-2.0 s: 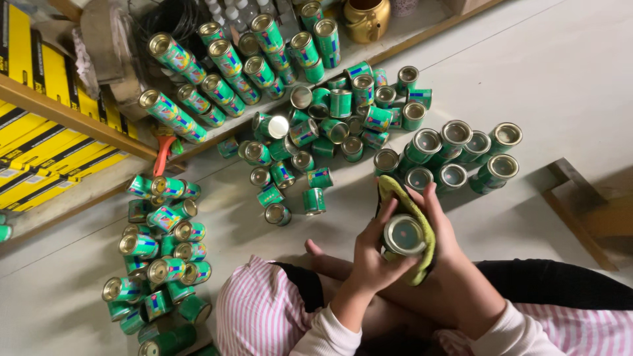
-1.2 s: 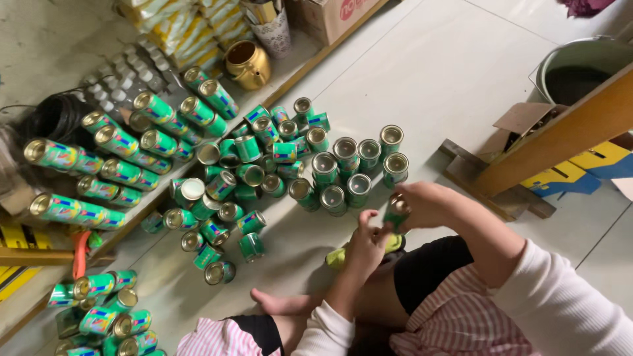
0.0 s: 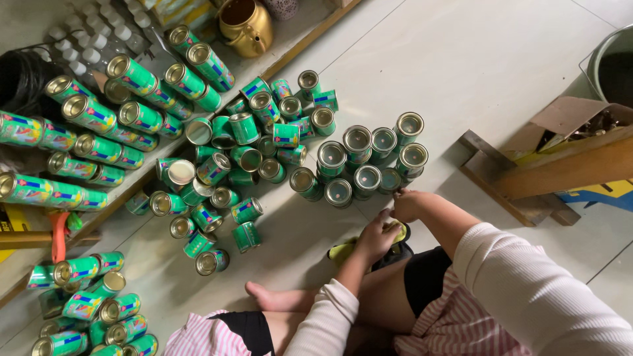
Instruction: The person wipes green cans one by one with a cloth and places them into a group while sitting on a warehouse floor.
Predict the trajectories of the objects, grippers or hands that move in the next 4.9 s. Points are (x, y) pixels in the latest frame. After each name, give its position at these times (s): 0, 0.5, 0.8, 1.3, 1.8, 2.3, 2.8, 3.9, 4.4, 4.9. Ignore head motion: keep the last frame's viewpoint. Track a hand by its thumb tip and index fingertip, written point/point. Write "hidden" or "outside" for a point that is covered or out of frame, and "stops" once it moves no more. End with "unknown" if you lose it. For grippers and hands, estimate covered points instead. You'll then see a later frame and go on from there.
yellow-green and grey cloth: (368, 247) (335, 232) (307, 246) (312, 255) (278, 246) (292, 226) (286, 252) (284, 243) (298, 260) (308, 264)
small green can: (246, 235) (246, 235) (256, 231) (275, 222) (277, 241) (298, 273) (278, 242) (278, 260) (290, 262) (287, 268)
left hand: (404, 223)/(391, 208) (332, 236)/(318, 206) (243, 218)/(223, 218) (254, 210)/(273, 218) (272, 244)/(288, 244) (285, 287)/(292, 252) (266, 247)/(277, 237) (279, 261)/(273, 227) (320, 292)/(285, 228) (310, 294)/(284, 236)
right hand: (381, 218)/(392, 197) (334, 199)/(348, 225) (313, 208)/(320, 217) (317, 231)/(315, 214) (286, 284)/(282, 244) (329, 226)/(296, 224) (287, 316)/(280, 260) (297, 264)/(294, 250) (298, 269)/(308, 253) (304, 273)/(309, 260)

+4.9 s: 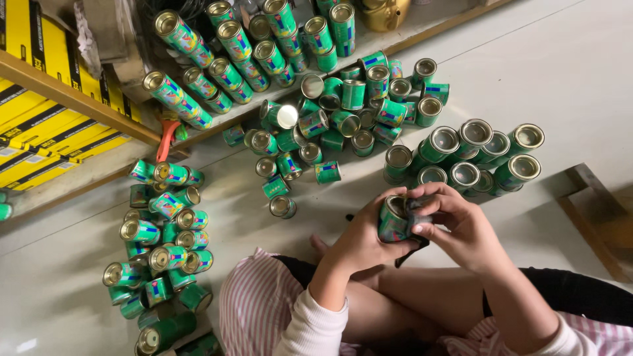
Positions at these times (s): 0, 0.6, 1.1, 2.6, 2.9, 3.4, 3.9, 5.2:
yellow-green and grey cloth: (417, 222) (422, 210) (420, 221) (431, 240) (420, 198) (429, 192) (434, 192) (405, 268)
small green can: (394, 220) (418, 228) (407, 228) (414, 232) (420, 221) (424, 228) (428, 236) (410, 226)
left hand: (414, 249)/(402, 189) (430, 244)/(421, 202) (425, 231)/(404, 181) (421, 236)/(408, 200) (440, 249)/(421, 193) (420, 223)/(408, 187) (403, 209)/(417, 201) (441, 252)/(419, 202)
right hand: (412, 229)/(418, 220) (431, 197)/(445, 206) (412, 239)/(411, 169) (427, 195)/(404, 186) (471, 217)/(435, 173) (475, 216)/(452, 169) (480, 212)/(448, 176) (431, 203)/(385, 212)

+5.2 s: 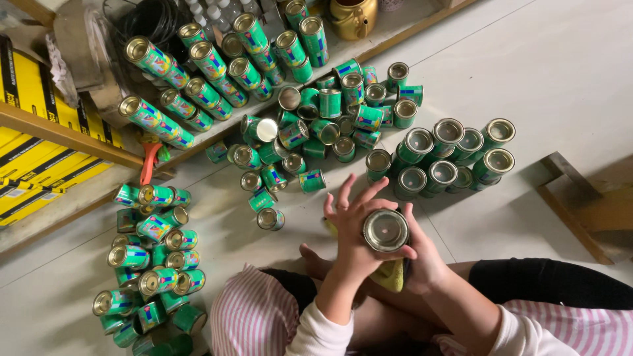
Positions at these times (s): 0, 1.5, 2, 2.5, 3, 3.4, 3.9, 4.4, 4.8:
yellow-green and grey cloth: (390, 273) (435, 251) (427, 242) (405, 227) (409, 231) (406, 222) (424, 253) (407, 235) (407, 233)
small green can: (386, 231) (446, 210) (468, 175) stops
small green can: (312, 181) (312, 181) (312, 181) (312, 181) (317, 190) (361, 189) (401, 204) (379, 214) (374, 217)
left hand: (417, 255)/(393, 207) (422, 243)/(404, 197) (407, 229)/(420, 216) (394, 209)/(400, 195) (312, 196)/(313, 186) (375, 203)/(346, 175) (406, 222)/(391, 182) (388, 228)/(374, 192) (399, 234)/(359, 185)
right hand: (409, 206)/(366, 218) (443, 229)/(442, 191) (472, 178)/(470, 163) (404, 241)/(403, 187) (415, 194)/(413, 204) (432, 184)/(427, 181) (422, 212)/(415, 203) (408, 221)/(403, 219) (419, 219)/(404, 217)

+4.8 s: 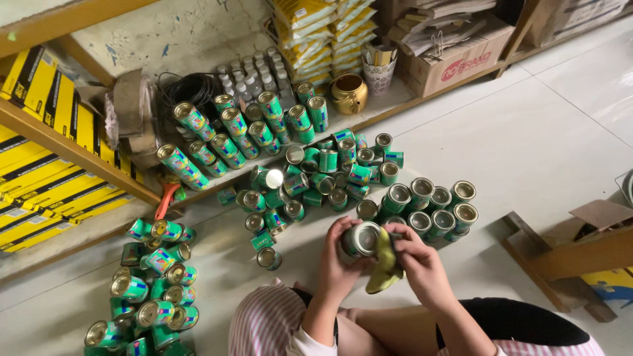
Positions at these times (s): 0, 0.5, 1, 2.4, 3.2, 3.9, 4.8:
yellow-green and grey cloth: (386, 261) (400, 245) (384, 244) (369, 255) (381, 244) (384, 257) (407, 236)
small green can: (359, 241) (377, 244) (368, 244) (363, 243) (369, 245) (376, 247) (386, 247)
left hand: (379, 259)/(348, 219) (379, 260)/(378, 231) (366, 249)/(362, 238) (359, 235)/(367, 225) (373, 249)/(358, 241) (379, 246)/(371, 237) (407, 263)/(379, 229)
right hand: (396, 250)/(383, 247) (403, 255)/(399, 231) (379, 258)/(379, 235) (375, 243)/(373, 233) (386, 238)/(374, 238) (391, 239)/(390, 234) (400, 225)/(397, 234)

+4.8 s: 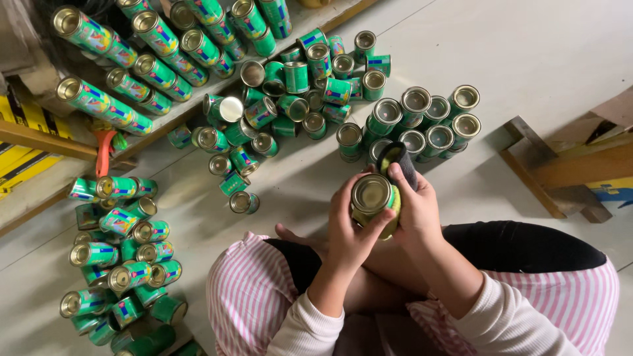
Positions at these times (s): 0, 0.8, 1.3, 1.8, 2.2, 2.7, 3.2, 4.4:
yellow-green and grey cloth: (398, 173) (418, 173) (384, 209) (378, 219) (388, 221) (393, 215) (374, 225) (377, 227)
small green can: (373, 199) (382, 197) (359, 206) (345, 196) (346, 204) (351, 208) (347, 207) (343, 207)
left hand: (400, 212)/(363, 171) (399, 219)/(361, 182) (338, 202)/(367, 182) (329, 193)/(340, 172) (325, 204)/(344, 177) (336, 208)/(351, 180) (329, 215)/(347, 183) (333, 216)/(337, 182)
right hand: (389, 160)/(386, 171) (456, 143)/(435, 166) (392, 202)/(385, 199) (389, 217)/(373, 213) (394, 207)/(383, 200) (382, 207)/(373, 198) (376, 228)/(361, 225) (369, 214)/(370, 210)

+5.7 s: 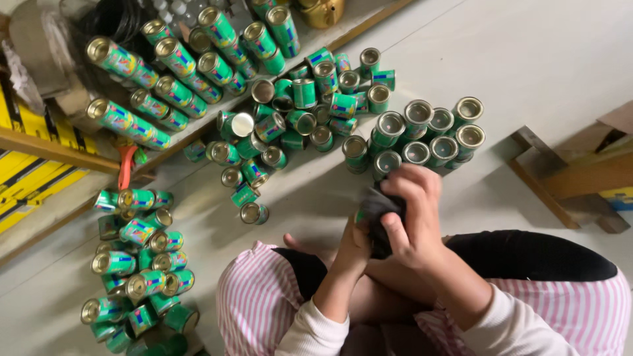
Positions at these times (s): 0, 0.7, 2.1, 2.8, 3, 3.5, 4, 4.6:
yellow-green and grey cloth: (381, 218) (388, 215) (380, 221) (377, 216) (374, 213) (360, 195) (357, 204) (362, 202)
small green can: (364, 218) (375, 224) (417, 165) (417, 150) stops
small green can: (243, 196) (243, 196) (243, 196) (243, 196) (243, 196) (243, 196) (243, 193) (287, 199)
left hand: (360, 217)/(368, 205) (380, 226)/(373, 196) (376, 225)/(364, 181) (375, 220)/(361, 183) (374, 214)/(357, 179) (302, 186)/(290, 168) (267, 204)/(227, 196) (292, 194)/(275, 194)
right hand: (390, 222)/(385, 183) (418, 173)/(390, 156) (413, 191)/(418, 150) (408, 166)/(429, 139) (404, 167)/(436, 139) (383, 176)/(383, 176) (358, 187)/(359, 184) (362, 191)/(369, 187)

